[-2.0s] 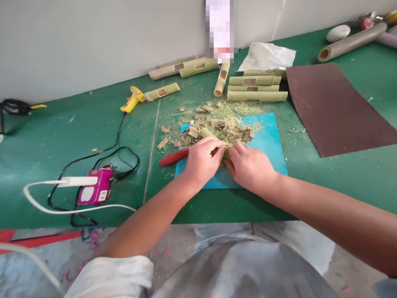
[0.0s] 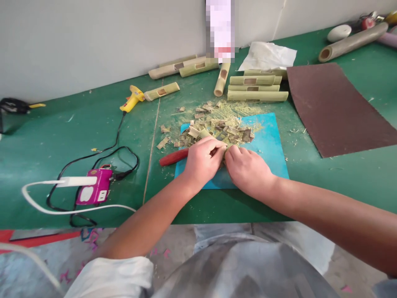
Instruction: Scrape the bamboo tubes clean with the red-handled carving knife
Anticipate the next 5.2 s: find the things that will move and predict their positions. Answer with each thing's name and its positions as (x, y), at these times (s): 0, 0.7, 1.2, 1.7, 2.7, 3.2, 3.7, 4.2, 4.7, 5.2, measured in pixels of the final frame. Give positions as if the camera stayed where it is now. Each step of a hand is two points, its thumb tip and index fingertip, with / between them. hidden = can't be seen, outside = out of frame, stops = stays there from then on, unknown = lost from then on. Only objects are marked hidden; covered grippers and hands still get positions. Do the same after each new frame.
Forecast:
green bamboo tube with a cut slot: (223, 148) (225, 134) (226, 131) (229, 132) (271, 87) (268, 93) (268, 95) (269, 95) (250, 112) (226, 147)
small folded piece of brown sandpaper: (215, 151) (215, 138) (216, 139) (218, 140) (218, 140) (217, 141) (217, 142) (217, 142) (215, 139) (209, 136)
left hand: (225, 145)/(228, 150) (211, 140)/(215, 138) (210, 144)/(213, 140) (212, 144)/(215, 139) (213, 142)/(218, 141) (214, 142)/(218, 141) (214, 142)/(218, 142) (213, 143)/(218, 143) (208, 142)/(212, 139) (205, 135)/(208, 135)
right hand: (233, 159)/(231, 160) (237, 146)/(238, 143) (237, 144)/(237, 133) (239, 144)/(238, 133) (267, 115)/(272, 106) (264, 118)/(268, 111) (263, 119)/(269, 113) (261, 122)/(267, 114) (255, 132)/(257, 119) (247, 148)/(242, 145)

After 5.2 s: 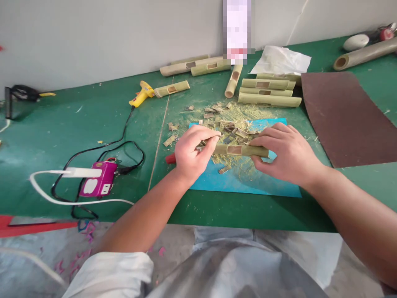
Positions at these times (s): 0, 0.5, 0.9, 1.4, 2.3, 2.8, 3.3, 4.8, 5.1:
small folded piece of brown sandpaper: (220, 137) (227, 140) (227, 144) (228, 145) (227, 143) (232, 149) (232, 152) (234, 155) (231, 150)
left hand: (216, 136)/(219, 137) (222, 142)/(227, 142) (223, 144)/(228, 144) (224, 145)/(229, 146) (223, 143)/(227, 143) (229, 150)/(234, 149) (231, 154)/(235, 151) (233, 156)/(233, 156) (229, 149)/(230, 150)
right hand: (256, 153)/(251, 149) (260, 155)/(252, 149) (261, 153)/(249, 146) (262, 152)/(251, 147) (252, 157)/(251, 155) (252, 160)/(250, 156) (248, 164)/(250, 163) (246, 162)/(249, 163) (245, 162)/(251, 162)

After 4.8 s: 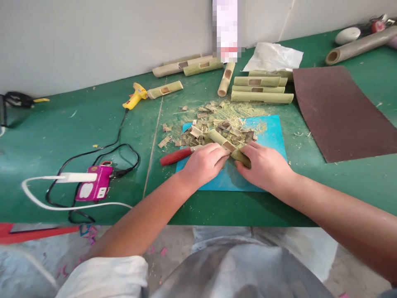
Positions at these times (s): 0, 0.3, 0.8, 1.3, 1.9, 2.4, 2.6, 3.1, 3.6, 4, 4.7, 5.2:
small folded piece of brown sandpaper: (228, 154) (225, 149) (228, 149) (230, 150) (233, 153) (238, 152) (238, 153) (237, 155) (222, 145) (225, 148) (229, 150) (232, 150)
left hand: (227, 155)/(228, 155) (223, 148)/(224, 148) (230, 153)/(230, 143) (231, 155)/(232, 144) (230, 151)/(231, 158) (230, 151)/(230, 151) (231, 151)/(227, 157) (232, 152)/(230, 152) (221, 145)/(219, 148) (223, 150)/(227, 151) (228, 151)/(232, 150) (234, 155)/(235, 149)
right hand: (240, 160)/(244, 161) (239, 160)/(246, 160) (234, 155)/(232, 145) (236, 154)/(233, 148) (236, 155)/(237, 159) (233, 157)/(233, 151) (236, 157)/(232, 153) (236, 157)/(235, 157) (236, 158)/(238, 151) (241, 156)/(243, 156) (240, 161)/(245, 160) (240, 155)/(243, 149)

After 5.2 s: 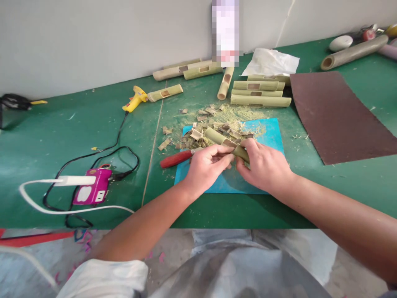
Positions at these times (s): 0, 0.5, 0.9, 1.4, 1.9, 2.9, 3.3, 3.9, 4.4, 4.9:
small folded piece of brown sandpaper: (232, 152) (232, 148) (227, 143) (228, 145) (226, 147) (218, 151) stops
left hand: (234, 157)/(235, 152) (229, 151)/(232, 147) (225, 146)/(229, 143) (227, 148)/(230, 146) (227, 148)/(230, 148) (227, 149)/(230, 149) (224, 147)/(225, 150) (224, 155)/(232, 149) (225, 150)/(232, 149) (225, 152)/(228, 153)

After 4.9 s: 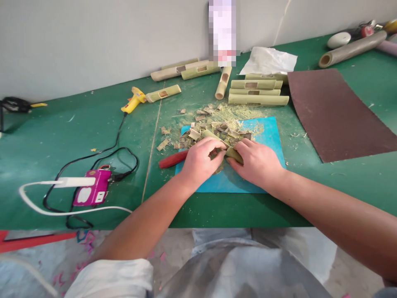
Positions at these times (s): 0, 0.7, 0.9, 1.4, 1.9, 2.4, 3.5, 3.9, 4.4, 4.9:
green bamboo tube with a cut slot: (226, 148) (226, 148) (225, 147) (224, 143) (226, 147) (225, 148) (222, 139) (223, 134) (223, 139) (227, 147)
small folded piece of brown sandpaper: (217, 151) (217, 151) (222, 148) (229, 150) (219, 143) (217, 151) (223, 144) (219, 141) (224, 146) (233, 162)
left hand: (223, 151)/(226, 152) (222, 149)/(225, 151) (218, 148)/(222, 147) (227, 153)/(227, 147) (215, 142)/(217, 142) (225, 149)/(229, 148) (220, 147)/(225, 145) (217, 142)/(216, 140) (221, 148)/(222, 145) (230, 163)/(237, 164)
right hand: (232, 158)/(237, 156) (231, 159)/(237, 156) (229, 158)/(235, 150) (233, 151)/(233, 152) (233, 158)/(240, 152) (233, 161)/(237, 158) (236, 151)/(237, 146) (236, 149)/(237, 138) (233, 153)/(231, 142) (239, 155)/(232, 122)

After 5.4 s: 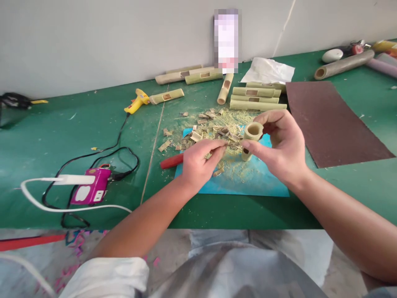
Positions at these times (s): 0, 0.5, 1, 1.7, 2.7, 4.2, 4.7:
green bamboo tube with a cut slot: (251, 140) (251, 141) (249, 142) (244, 140) (246, 143) (243, 146) (240, 148)
small folded piece of brown sandpaper: (228, 145) (235, 146) (238, 148) (241, 151) (242, 151) (239, 150) (239, 149)
left hand: (223, 148)/(227, 146) (232, 149)/(231, 144) (239, 146)/(234, 149) (241, 156)/(240, 152) (236, 155)/(242, 152) (245, 148)/(228, 161) (243, 145)/(226, 158)
right hand: (243, 142)/(255, 128) (244, 142)/(250, 129) (239, 129)/(232, 125) (233, 123)/(231, 122) (232, 122)/(230, 121) (237, 118)/(228, 124) (232, 122)/(222, 129)

